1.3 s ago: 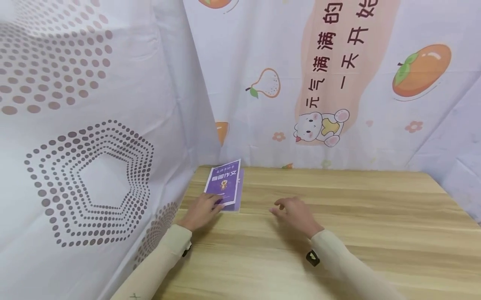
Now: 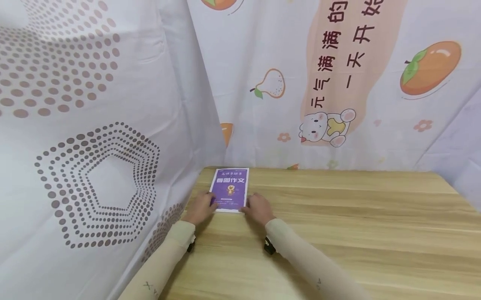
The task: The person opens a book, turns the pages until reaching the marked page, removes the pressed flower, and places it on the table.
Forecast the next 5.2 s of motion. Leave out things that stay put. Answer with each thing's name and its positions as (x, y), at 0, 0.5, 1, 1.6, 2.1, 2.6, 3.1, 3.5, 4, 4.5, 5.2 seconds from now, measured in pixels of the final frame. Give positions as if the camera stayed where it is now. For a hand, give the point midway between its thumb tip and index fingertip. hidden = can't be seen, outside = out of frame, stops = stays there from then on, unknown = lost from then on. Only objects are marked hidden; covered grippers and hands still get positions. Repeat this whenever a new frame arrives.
purple paperback book: (230, 189) (229, 190) (232, 192) (251, 204) (267, 215) (268, 216) (268, 215) (268, 216) (268, 216) (259, 214) (256, 215)
left hand: (215, 205) (210, 206) (215, 209) (234, 224) (249, 236) (257, 237) (261, 242) (260, 244) (259, 222) (244, 229) (252, 241)
right hand: (241, 211) (240, 213) (246, 215) (268, 229) (287, 243) (283, 241) (284, 244) (285, 238) (286, 222) (285, 243) (287, 238)

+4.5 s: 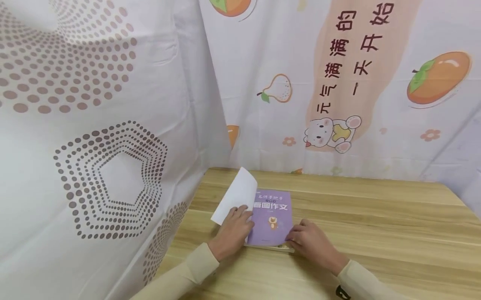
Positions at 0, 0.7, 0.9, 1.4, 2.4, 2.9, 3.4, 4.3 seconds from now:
left hand: (246, 230) (254, 242) (253, 235) (247, 214) (252, 242) (252, 239) (244, 211) (247, 233)
right hand: (286, 245) (288, 241) (287, 232) (284, 249) (285, 244) (282, 234) (285, 245) (290, 244)

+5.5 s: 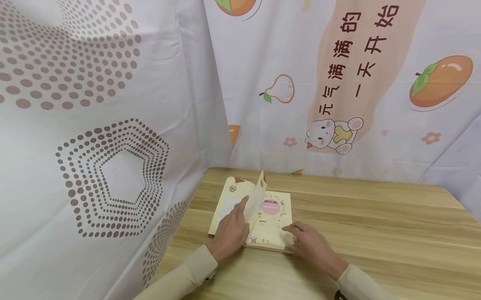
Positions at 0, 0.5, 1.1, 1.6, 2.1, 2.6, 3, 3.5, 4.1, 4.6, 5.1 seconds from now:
left hand: (245, 212) (243, 223) (250, 235) (256, 244) (245, 212) (244, 222) (245, 229) (257, 242) (252, 228) (244, 217) (246, 231)
right hand: (284, 241) (287, 249) (289, 244) (285, 242) (286, 240) (289, 250) (292, 247) (289, 246) (287, 232) (287, 252) (288, 251)

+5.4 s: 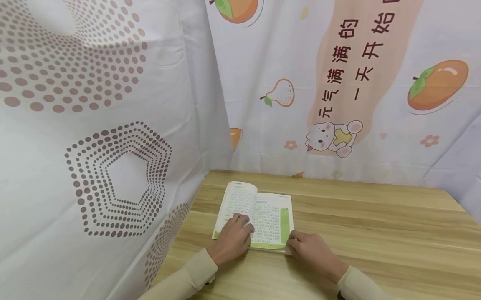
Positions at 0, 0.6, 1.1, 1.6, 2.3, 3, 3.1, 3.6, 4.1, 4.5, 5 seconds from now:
left hand: (248, 235) (259, 246) (249, 221) (245, 223) (247, 233) (256, 239) (254, 233) (245, 217) (247, 231) (253, 236) (258, 245)
right hand: (289, 250) (286, 247) (285, 238) (288, 254) (291, 251) (287, 237) (286, 234) (286, 249) (288, 252) (288, 249) (286, 244)

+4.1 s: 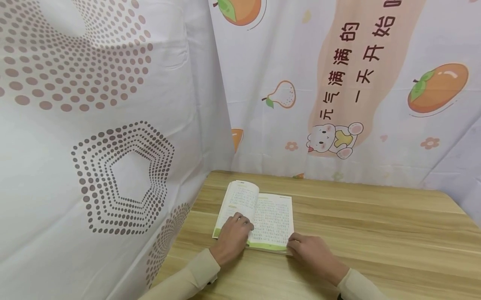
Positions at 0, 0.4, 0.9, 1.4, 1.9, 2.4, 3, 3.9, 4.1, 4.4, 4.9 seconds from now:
left hand: (247, 231) (254, 236) (259, 245) (245, 212) (246, 229) (249, 234) (260, 245) (247, 215) (247, 224) (249, 233) (259, 246)

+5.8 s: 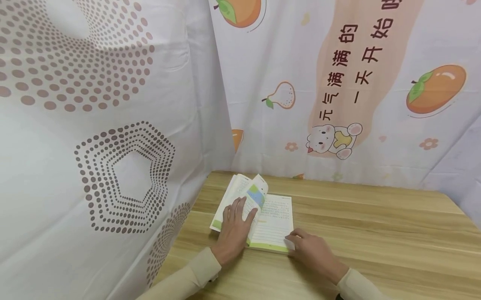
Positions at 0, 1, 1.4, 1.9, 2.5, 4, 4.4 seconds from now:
left hand: (249, 221) (250, 239) (260, 244) (250, 218) (246, 233) (248, 218) (248, 230)

